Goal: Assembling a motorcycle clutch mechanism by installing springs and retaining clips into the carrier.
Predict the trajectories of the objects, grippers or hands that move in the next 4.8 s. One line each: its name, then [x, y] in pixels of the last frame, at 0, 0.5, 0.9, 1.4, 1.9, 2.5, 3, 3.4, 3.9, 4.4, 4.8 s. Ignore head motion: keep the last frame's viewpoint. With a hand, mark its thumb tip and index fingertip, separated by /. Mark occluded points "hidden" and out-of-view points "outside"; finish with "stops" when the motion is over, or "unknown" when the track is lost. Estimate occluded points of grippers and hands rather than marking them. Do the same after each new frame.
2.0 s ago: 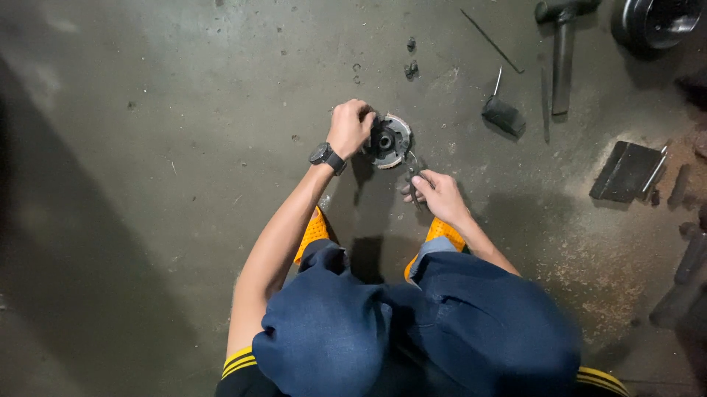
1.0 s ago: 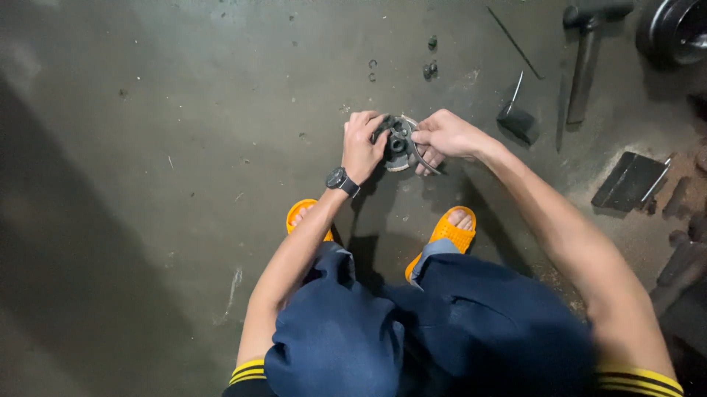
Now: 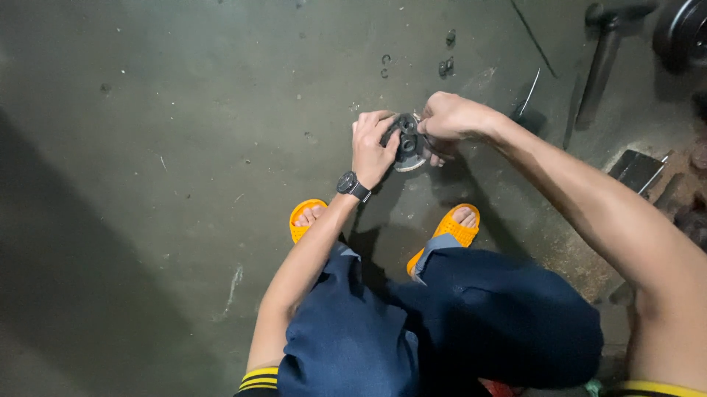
metal pliers: [424, 135] [416, 121] [416, 129] [422, 121] hidden hidden outside [637, 314] hidden outside hidden
small retaining clip: [384, 73] [384, 73] [384, 73] [384, 73] [384, 73] [384, 73] [384, 73] [397, 93] [416, 123] [422, 142] [425, 143]
left hand: [399, 130]/[399, 120] [399, 128]/[398, 120] [399, 128]/[398, 120] [399, 127]/[399, 119] [398, 129]/[398, 117] [404, 168]/[388, 125] [397, 143]/[389, 96] [370, 48]/[376, 45] [410, 126]/[412, 118] [421, 141]/[419, 141] [423, 141]/[424, 141]
right hand: [417, 137]/[423, 143] [420, 126]/[424, 140] [419, 125]/[429, 132] [421, 126]/[428, 148] [419, 122]/[431, 139] [422, 99]/[423, 109] [539, 139]/[540, 140] [434, 207]/[439, 218] [440, 161]/[437, 178] [430, 155]/[429, 184] [429, 148]/[425, 174]

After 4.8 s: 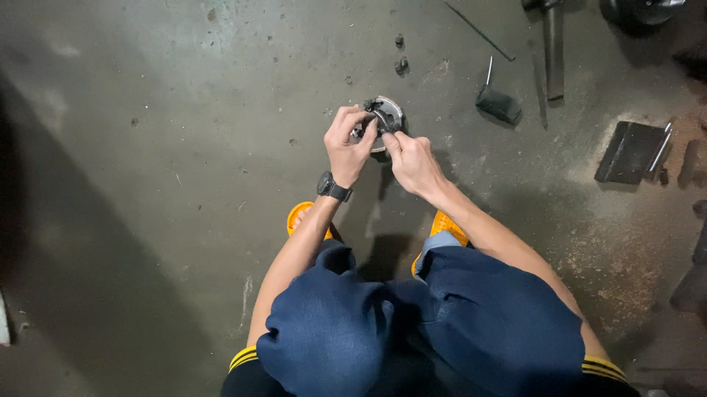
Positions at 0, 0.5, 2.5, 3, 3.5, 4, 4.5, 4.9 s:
metal pliers: [387, 129] [404, 145] outside stops
left hand: [374, 117]/[374, 116] [354, 114]/[354, 111] unknown
right hand: [388, 128]/[393, 156] [395, 153]/[389, 160] unknown

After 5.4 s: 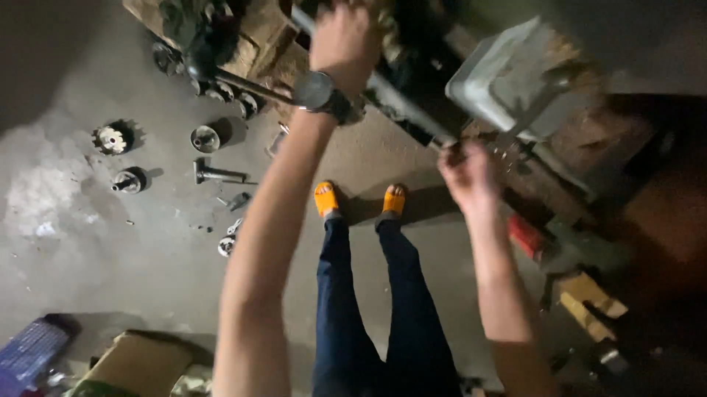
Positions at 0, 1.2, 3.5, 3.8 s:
green rag: [381, 28] outside stops
left hand: [372, 26]/[371, 12] [327, 36]/[328, 42] unknown
right hand: [467, 145]/[459, 139] [346, 26]/[345, 27] [347, 58]/[354, 62] [360, 52]/[354, 53]

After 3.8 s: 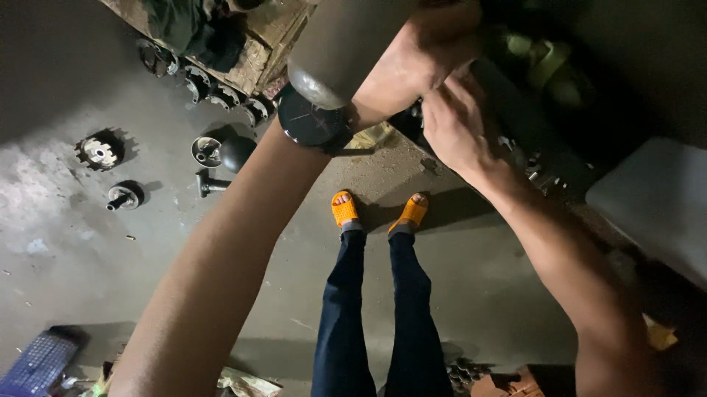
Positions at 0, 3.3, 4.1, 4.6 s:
right hand: [426, 97]/[420, 99] [418, 91]/[404, 86] [403, 107]/[410, 112] [392, 85]/[395, 95]

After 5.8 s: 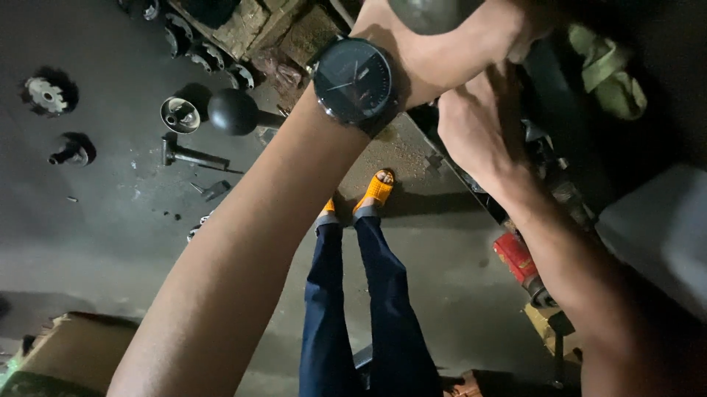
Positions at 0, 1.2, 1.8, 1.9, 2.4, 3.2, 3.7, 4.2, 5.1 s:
left hand: [480, 28]/[484, 5] [442, 71]/[456, 8] [476, 69]/[510, 25] [458, 64]/[488, 27] [415, 78]/[434, 63] [452, 74]/[474, 72] [391, 156]/[410, 145] [295, 300]/[287, 288] [211, 302]/[205, 300]
right hand: [450, 86]/[456, 102] [426, 67]/[421, 80] [448, 89]/[455, 107] [450, 87]/[455, 100] [449, 111]/[452, 109] [395, 180]/[400, 187] [355, 320]/[354, 311] [345, 276]/[346, 274] [243, 253]/[241, 253]

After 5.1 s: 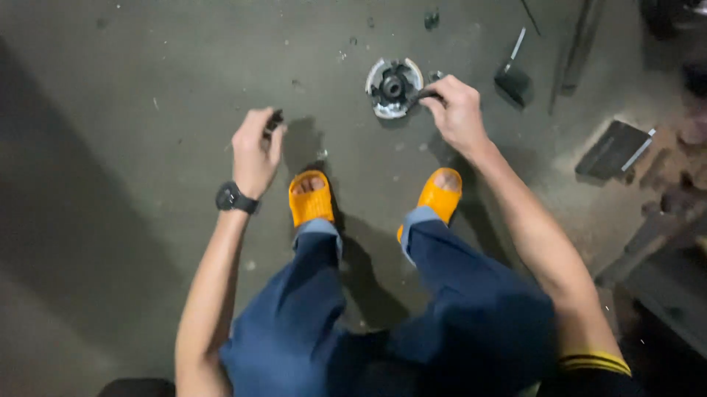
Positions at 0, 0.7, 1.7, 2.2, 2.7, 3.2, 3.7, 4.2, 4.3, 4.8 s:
round clutch carrier with shoes: [393, 88] [393, 88] [393, 88] [393, 88] [393, 88] [393, 88] [393, 88] [393, 88] [393, 88] [346, 63]
metal pliers: [436, 77] [436, 77] [436, 77] [436, 77] [436, 77] [436, 77] [436, 77] [409, 35] [419, 20] [374, 59]
small retaining clip: [353, 41] [353, 41] [353, 41] [353, 41] [353, 41] [353, 41] [353, 41] [327, 32] [322, 30] [356, 84]
left hand: [282, 127]/[280, 113] [298, 79]/[295, 71] [315, 28]/[317, 23] [346, 35]/[344, 32] [344, 32]/[342, 32] [341, 31]/[341, 33] [290, 36]/[291, 28] [294, 29]/[303, 25] [308, 36]/[316, 30] [352, 86]/[343, 73]
right hand: [424, 97]/[427, 93] [350, 31]/[353, 26] [361, 26]/[358, 17] [358, 28]/[360, 25] [358, 29]/[360, 22] [355, 24]/[357, 21] [400, 1]/outside [420, 39]/[421, 27] [425, 27]/[430, 13] [360, 88]/[366, 85]

